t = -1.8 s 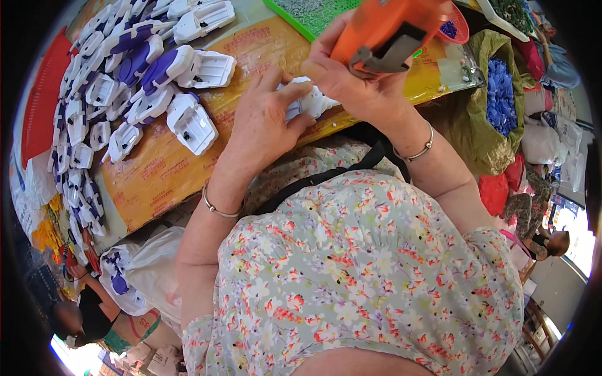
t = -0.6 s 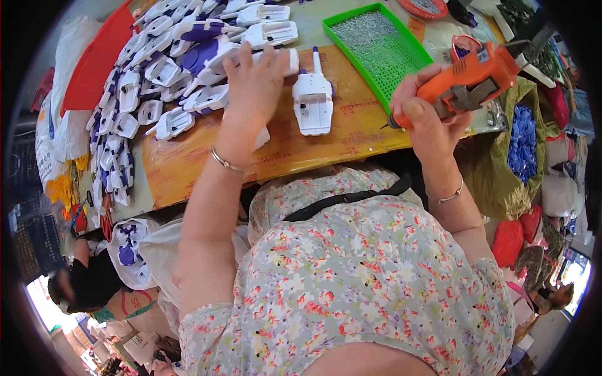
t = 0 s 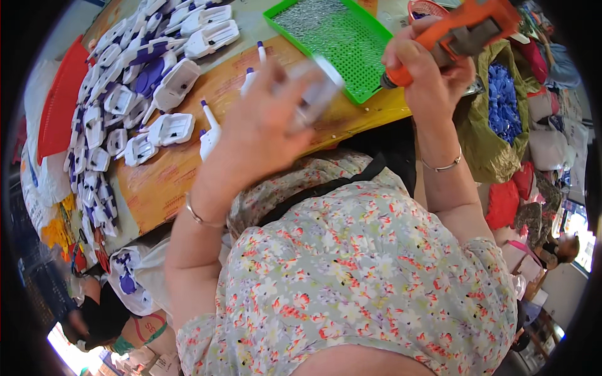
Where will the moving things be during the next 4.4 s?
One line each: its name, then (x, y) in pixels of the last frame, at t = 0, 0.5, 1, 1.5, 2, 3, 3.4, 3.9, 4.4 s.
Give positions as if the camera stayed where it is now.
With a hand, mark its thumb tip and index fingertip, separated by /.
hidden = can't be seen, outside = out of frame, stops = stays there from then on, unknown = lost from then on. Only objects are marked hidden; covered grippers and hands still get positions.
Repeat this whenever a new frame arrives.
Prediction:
orange electric screwdriver: (456, 38) (438, 34) (446, 34) (360, 33) (359, 37) (426, 32) (423, 33) (443, 41) (393, 45)
white and purple toy walkie-talkie: (310, 91) (309, 111) (311, 112) (306, 113) (307, 114) (313, 108) (313, 109) (313, 107) (305, 109)
left hand: (300, 121)/(311, 71) (306, 145)/(306, 95) (301, 139)/(296, 99) (305, 140)/(300, 101) (303, 139)/(300, 103) (304, 139)/(315, 120) (304, 139)/(314, 119) (307, 137)/(318, 118) (309, 137)/(322, 119)
right hand: (404, 45)/(411, 27) (390, 47)/(397, 34) (403, 72)/(420, 46) (308, 71)/(333, 44) (301, 75)/(320, 51) (383, 38)/(397, 29) (380, 38)/(397, 31) (375, 36)/(390, 19) (324, 81)/(333, 64)

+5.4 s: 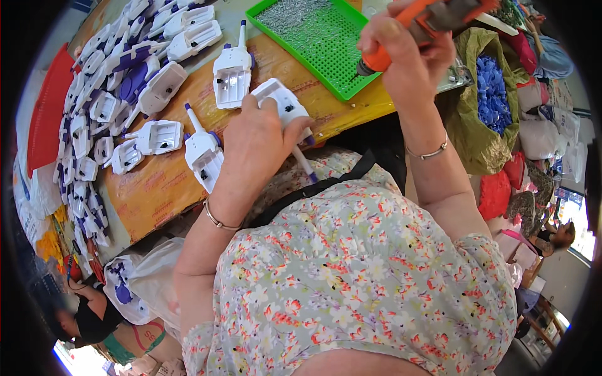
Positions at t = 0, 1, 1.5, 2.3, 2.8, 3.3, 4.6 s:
orange electric screwdriver: (433, 19) (426, 21) (406, 37) (363, 53) (375, 47) (484, 65) (422, 46)
white and purple toy walkie-talkie: (232, 76) (232, 76) (232, 76) (232, 76) (232, 76) (232, 76) (177, 280)
white and purple toy walkie-talkie: (282, 111) (289, 114) (295, 112) (298, 118) (300, 109) (290, 133) (164, 286)
left hand: (308, 123)/(272, 116) (291, 130)/(293, 93) (301, 133)/(304, 104) (301, 131)/(302, 104) (299, 127)/(299, 91) (294, 150)/(293, 122) (174, 294)/(161, 267)
right hand: (385, 29)/(393, 10) (362, 28)/(379, 14) (357, 55)/(326, 43) (290, 100)/(303, 81) (311, 88)/(321, 51) (444, 75)/(438, 34) (380, 54)/(382, 32)

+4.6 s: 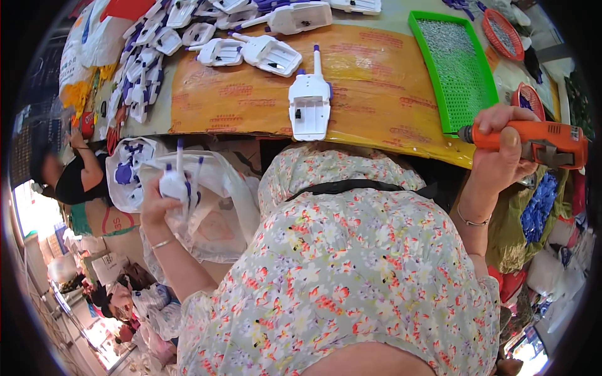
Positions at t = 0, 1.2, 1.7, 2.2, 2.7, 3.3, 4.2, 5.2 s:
orange electric screwdriver: (531, 141) (535, 115) (523, 108) (526, 115) (498, 88) (479, 78) (520, 102) (478, 75)
white and purple toy walkie-talkie: (309, 105) (380, 104) (382, 107) (392, 109) (392, 110) (396, 114) (393, 109) (402, 111)
left hand: (178, 204)/(180, 172) (374, 123)/(378, 93) (371, 127)/(378, 90) (380, 129)/(398, 106) (380, 130)/(397, 108) (383, 127)/(403, 104) (367, 121)/(380, 86) (382, 129)/(389, 118)
right hand: (504, 125)/(512, 111) (500, 99)/(507, 92) (483, 86)/(491, 80) (476, 95)/(482, 79) (425, 98)/(472, 87) (425, 82)/(445, 65) (488, 84)/(504, 84) (428, 62)/(446, 57)

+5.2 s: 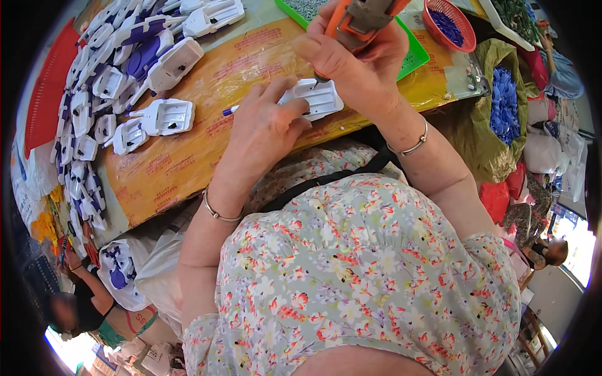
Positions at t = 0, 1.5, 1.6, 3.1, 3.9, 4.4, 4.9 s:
orange electric screwdriver: (362, 19) (447, 35) (447, 36) (394, 41) (453, 42) (462, 29) (455, 36)
white and purple toy walkie-talkie: (307, 101) (317, 92) (317, 92) (309, 94) (275, 35) stops
white and purple toy walkie-talkie: (167, 117) (167, 117) (167, 117) (167, 117) (169, 117) (298, 117) (324, 97)
left hand: (302, 124)/(302, 110) (311, 118)/(309, 102) (310, 118)/(309, 102) (314, 114)/(316, 94) (164, 128)/(164, 95) (287, 148)/(286, 104) (315, 129)/(340, 104)
right hand: (298, 40)/(316, 22) (408, 57)/(428, 42) (412, 61)/(432, 45) (321, 68)/(332, 53) (401, 50)/(404, 22) (414, 31)/(416, 19) (396, 41)/(405, 28)

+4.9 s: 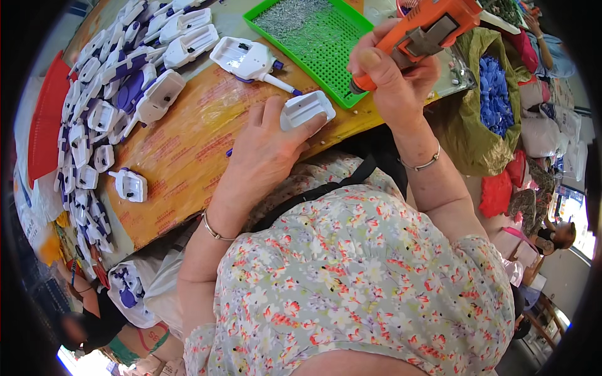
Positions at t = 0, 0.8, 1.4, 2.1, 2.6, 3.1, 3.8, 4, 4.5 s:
orange electric screwdriver: (423, 34) (407, 37) (354, 39) (339, 36) (403, 27) (402, 34) (430, 36) (414, 50) (383, 57)
left hand: (298, 145)/(319, 118) (299, 146)/(298, 128) (301, 144)/(302, 124) (304, 144)/(304, 124) (299, 146)/(297, 129) (299, 144)/(298, 128) (299, 145)/(299, 125) (301, 144)/(301, 123) (303, 143)/(305, 122)
right hand: (361, 50)/(370, 34) (351, 57)/(363, 35) (276, 79)/(306, 21) (277, 65)/(292, 48) (360, 29)/(374, 9) (340, 47)/(360, 30) (339, 47)/(361, 27) (342, 57)/(358, 24) (308, 99)/(318, 71)

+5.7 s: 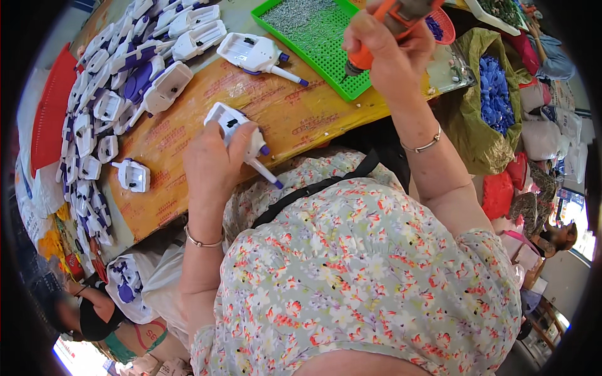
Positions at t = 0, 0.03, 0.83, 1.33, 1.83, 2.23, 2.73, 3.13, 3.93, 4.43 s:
orange electric screwdriver: (400, 14) (396, 14) (390, 21) (386, 23) (407, 20) (387, 33) (356, 48) (348, 57) (453, 46) (453, 51)
white and purple toy walkie-talkie: (235, 131) (241, 131) (262, 124) (272, 123) (286, 118) (288, 118) (294, 122) (290, 125) (284, 139) (250, 54)
left hand: (254, 128)/(226, 141) (252, 126)/(227, 141) (277, 148)/(262, 143) (283, 140)/(278, 107) (300, 137)/(294, 104) (302, 137)/(297, 104) (302, 138)/(299, 108) (301, 131)/(298, 103) (283, 152)/(282, 126) (259, 57)/(247, 39)
right hand: (378, 19)/(384, 9) (372, 18)/(380, 7) (342, 31)/(361, 20) (342, 47)/(366, 35) (338, 31)/(358, 15) (311, 59)/(335, 12) (287, 86)/(297, 63) (290, 108)/(303, 102) (406, 66)/(394, 32) (379, 67)/(399, 44)

